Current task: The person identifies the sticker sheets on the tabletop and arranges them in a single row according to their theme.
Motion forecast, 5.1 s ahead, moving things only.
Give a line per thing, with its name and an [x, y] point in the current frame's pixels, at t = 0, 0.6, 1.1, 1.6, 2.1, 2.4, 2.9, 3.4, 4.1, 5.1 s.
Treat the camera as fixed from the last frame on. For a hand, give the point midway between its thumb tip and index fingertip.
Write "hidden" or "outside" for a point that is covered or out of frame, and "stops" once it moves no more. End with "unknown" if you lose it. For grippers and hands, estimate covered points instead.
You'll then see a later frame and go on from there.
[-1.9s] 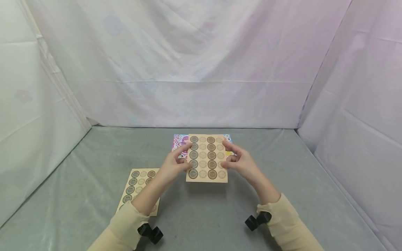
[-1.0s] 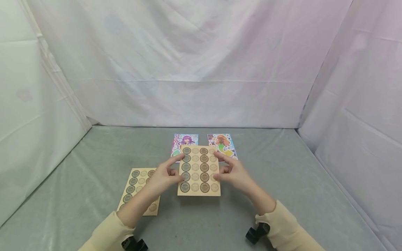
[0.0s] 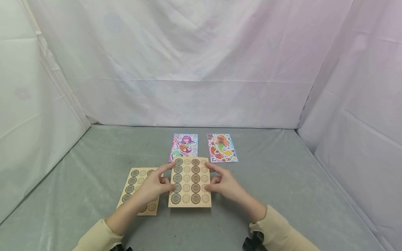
tan sheet of round stickers: [190, 181] [186, 183] [185, 186] [184, 188] [184, 189] stops
left hand: [176, 177] [172, 178] [172, 180] [171, 182] stops
right hand: [204, 176] [199, 179] [198, 181] [196, 183] [196, 185] stops

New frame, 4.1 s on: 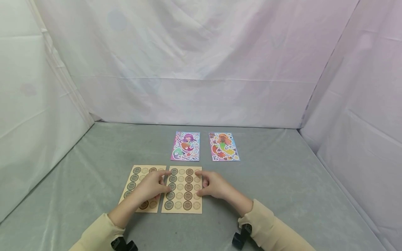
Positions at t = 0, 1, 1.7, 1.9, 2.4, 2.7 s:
left hand: [171, 183] [172, 182] [174, 177] [175, 173] [175, 164] [174, 157]
right hand: [196, 185] [196, 185] [199, 180] [199, 178] [200, 167] [200, 161]

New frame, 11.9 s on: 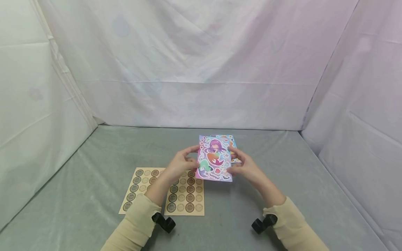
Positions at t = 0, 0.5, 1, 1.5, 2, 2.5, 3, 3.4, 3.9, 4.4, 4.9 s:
purple-haired mermaid sticker sheet: [215, 158] [219, 161] [224, 165] [229, 170] [235, 176] [240, 181] [242, 184] [242, 187] [242, 189] stops
left hand: [200, 156] [204, 159] [210, 165] [215, 169] [221, 175] [227, 180] [229, 185] [229, 187] [231, 191] stops
right hand: [229, 159] [232, 162] [238, 166] [243, 170] [249, 175] [254, 179] [256, 182] [256, 184] [257, 186] stops

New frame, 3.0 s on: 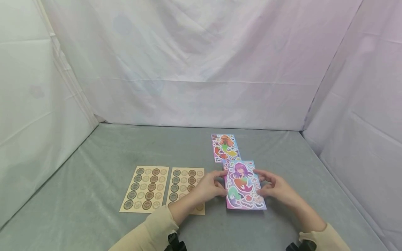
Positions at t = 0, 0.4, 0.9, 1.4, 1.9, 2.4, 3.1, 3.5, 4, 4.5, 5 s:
right hand: [257, 181] [257, 183] [257, 186] [257, 187] [256, 187] [256, 188] [255, 188] [256, 187] [257, 186] [256, 179] [255, 172]

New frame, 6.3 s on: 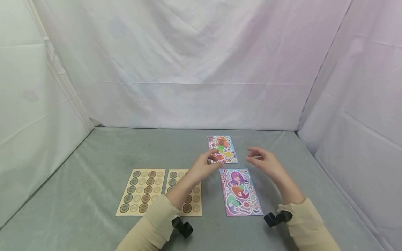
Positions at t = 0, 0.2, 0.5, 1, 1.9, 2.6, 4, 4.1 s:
left hand: [222, 158] [220, 156] [218, 152] [216, 147] [215, 146] [214, 150] stops
right hand: [249, 153] [247, 152] [244, 150] [241, 148] [239, 148] [236, 150] stops

